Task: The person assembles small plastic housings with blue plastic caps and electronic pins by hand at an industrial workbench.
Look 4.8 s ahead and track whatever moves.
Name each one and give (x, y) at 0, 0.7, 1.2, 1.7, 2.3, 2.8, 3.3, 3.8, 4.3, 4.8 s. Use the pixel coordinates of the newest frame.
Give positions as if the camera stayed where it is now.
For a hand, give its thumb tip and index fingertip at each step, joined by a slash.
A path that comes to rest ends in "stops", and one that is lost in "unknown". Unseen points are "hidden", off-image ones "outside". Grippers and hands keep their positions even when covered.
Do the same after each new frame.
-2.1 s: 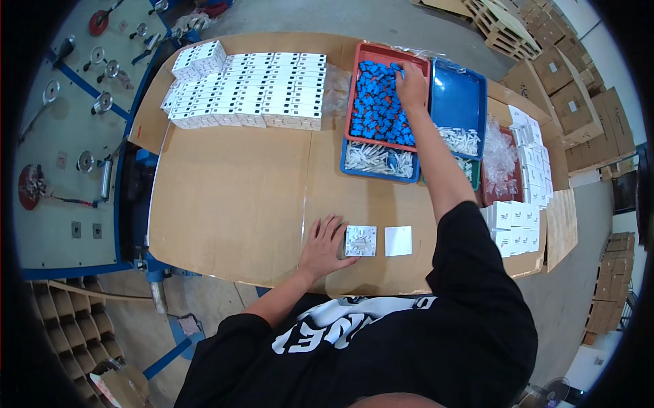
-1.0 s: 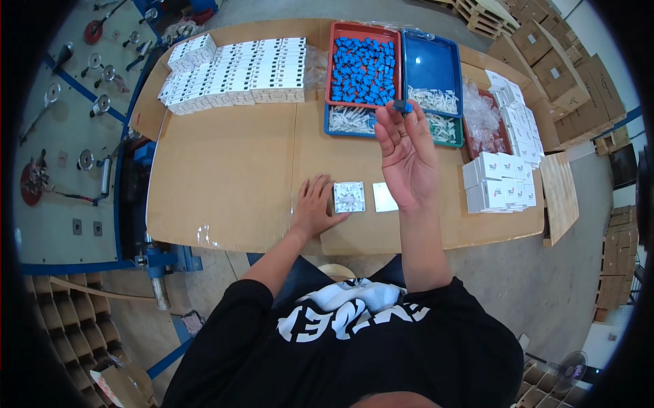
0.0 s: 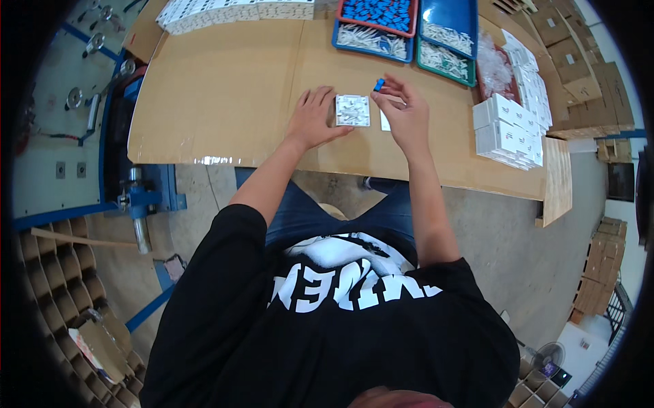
small blue plastic cap: (379, 85) (342, 100) (340, 99) (338, 98) (339, 124) (355, 139) (362, 144) hidden hidden hidden
white square housing base: (353, 110) (353, 110) (353, 110) (353, 110) (332, 147) (342, 160) (344, 158) (334, 160) stops
white square housing lid: (385, 119) (385, 119) (385, 119) (392, 115) (418, 143) (407, 147) (385, 133) (346, 163) stops
left hand: (348, 129)/(333, 93) (351, 129)/(333, 92) (349, 129)/(334, 94) (348, 127)/(331, 92) (318, 129)/(339, 113) (334, 148)/(353, 129) (318, 131)/(361, 133) (321, 134)/(355, 135) stops
right hand: (377, 93)/(381, 76) (346, 104)/(344, 93) (343, 109)/(341, 99) (394, 124)/(415, 123) (428, 135)/(423, 124) (435, 137)/(411, 112) (388, 145)/(387, 116) (337, 183)/(338, 143) (335, 186)/(337, 144) (336, 188)/(337, 149)

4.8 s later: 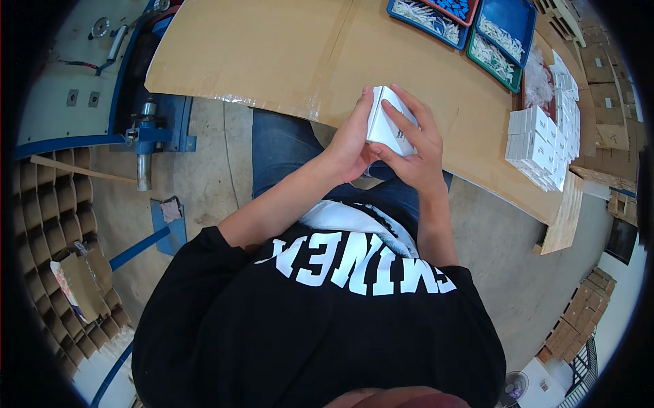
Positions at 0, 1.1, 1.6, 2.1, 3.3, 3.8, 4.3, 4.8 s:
white square housing base: (375, 120) (390, 117) (405, 140) (406, 139) (470, 128) (427, 105) outside outside
white square housing lid: (391, 121) (398, 118) (412, 131) (412, 132) (484, 133) (424, 111) outside outside
left hand: (366, 87)/(400, 101) (376, 93)/(399, 92) (400, 151)/(413, 120) (398, 143)/(410, 122) (357, 129)/(353, 125) (337, 96)/(334, 81) (278, 64)/(271, 51) (283, 68)/(274, 54)
right hand: (371, 147)/(383, 106) (378, 138)/(403, 94) (398, 156)/(406, 127) (398, 152)/(405, 125) (484, 138)/(473, 111) (423, 117)/(433, 109) outside outside

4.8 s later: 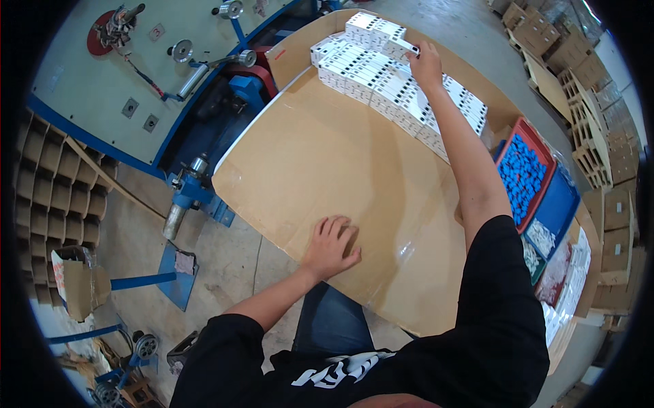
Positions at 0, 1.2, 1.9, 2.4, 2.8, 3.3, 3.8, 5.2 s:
white square housing base: (405, 48) (387, 38) hidden hidden hidden hidden hidden hidden
white square housing lid: (402, 52) (385, 43) hidden hidden hidden hidden hidden hidden
white square housing base: hidden hidden hidden hidden hidden (557, 328) (542, 356) (433, 345)
white square housing lid: hidden hidden hidden hidden hidden (560, 326) (544, 356) (437, 347)
left hand: (357, 249)/(353, 229) (355, 248)/(353, 229) (344, 237)/(347, 221) (343, 230)/(348, 216) (340, 227)/(346, 213) (342, 229)/(347, 215) (353, 232)/(360, 216) (441, 338)/(443, 332)
right hand: (409, 52)/(415, 45) (419, 144)/(422, 142) (467, 318)/(468, 312) (533, 349)/(531, 351) (551, 319)/(552, 324) (558, 331)/(560, 335) (540, 368)/(548, 368) (423, 366)/(450, 338)

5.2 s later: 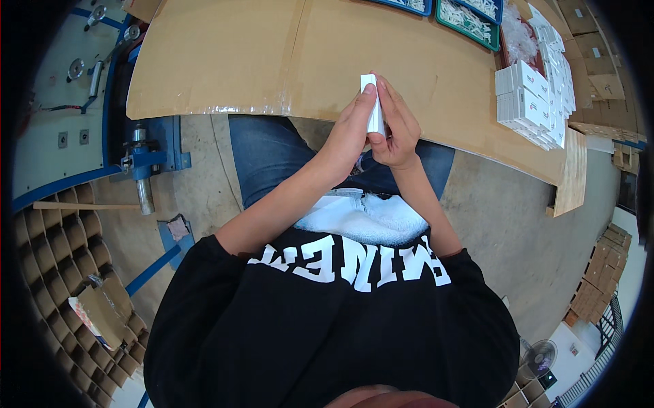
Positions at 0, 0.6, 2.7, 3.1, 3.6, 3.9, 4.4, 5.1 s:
white square housing base: (368, 104) (358, 101) (341, 115) (342, 109) (357, 103) (361, 112) (357, 112) (347, 98)
white square housing lid: (377, 105) (370, 103) (352, 107) (355, 106) (370, 104) (371, 113) (366, 112) (358, 97)
left hand: (368, 86)/(385, 95) (358, 86)/(375, 88) (355, 140)/(336, 79) (359, 138)/(334, 74) (345, 80)/(373, 83) (355, 93)/(378, 97) (354, 96)/(374, 101) (348, 85)/(354, 80)
right hand: (366, 132)/(381, 81) (373, 127)/(372, 79) (354, 109)/(337, 97) (369, 100)/(337, 101) (354, 131)/(375, 73) (354, 143)/(370, 85) (367, 140)/(368, 89) (377, 101)/(371, 72)

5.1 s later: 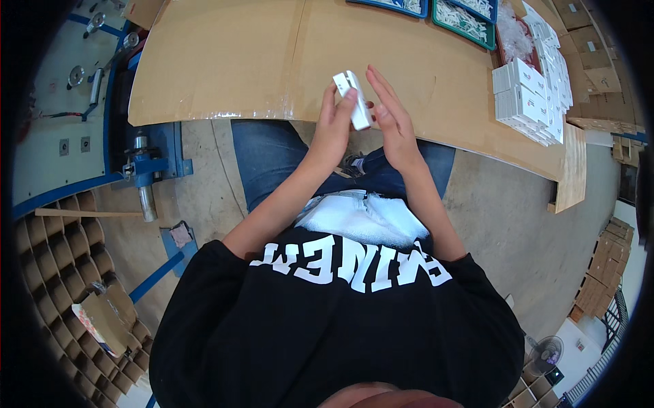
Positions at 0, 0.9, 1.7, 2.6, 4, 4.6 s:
white square housing base: (348, 101) (342, 103) (342, 104) (359, 113) (329, 106) (328, 109)
white square housing lid: (360, 99) (353, 105) (353, 105) (368, 109) (339, 105) (340, 103)
left hand: (350, 88)/(355, 83) (343, 92)/(361, 100) (337, 93)/(360, 108) (379, 131)/(355, 74) (341, 168)/(310, 68) (324, 129)/(315, 75)
right hand: (378, 103)/(372, 74) (360, 124)/(353, 97) (362, 121)/(356, 97) (367, 94)/(348, 93) (324, 111)/(330, 80) (337, 118)/(333, 86)

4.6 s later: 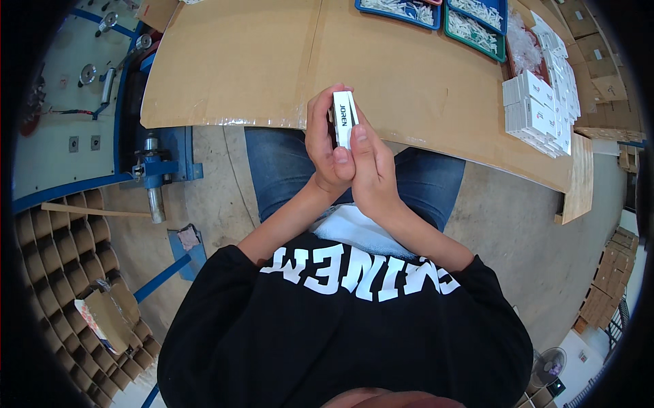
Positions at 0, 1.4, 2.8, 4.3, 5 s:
white square housing base: (341, 119) (367, 94) (370, 83) stops
white square housing lid: (353, 113) (414, 96) (423, 96) stops
clear plastic insert: hidden hidden hidden (537, 37) (544, 23)
left hand: (342, 142)/(333, 87) (360, 111)/(348, 70) (339, 228)/(341, 235) (376, 212)/(368, 218) (387, 187)/(381, 194)
right hand: (354, 131)/(350, 98) (420, 99)/(435, 92) (538, 54)/(537, 55) (541, 43)/(541, 43) (547, 24)/(546, 16)

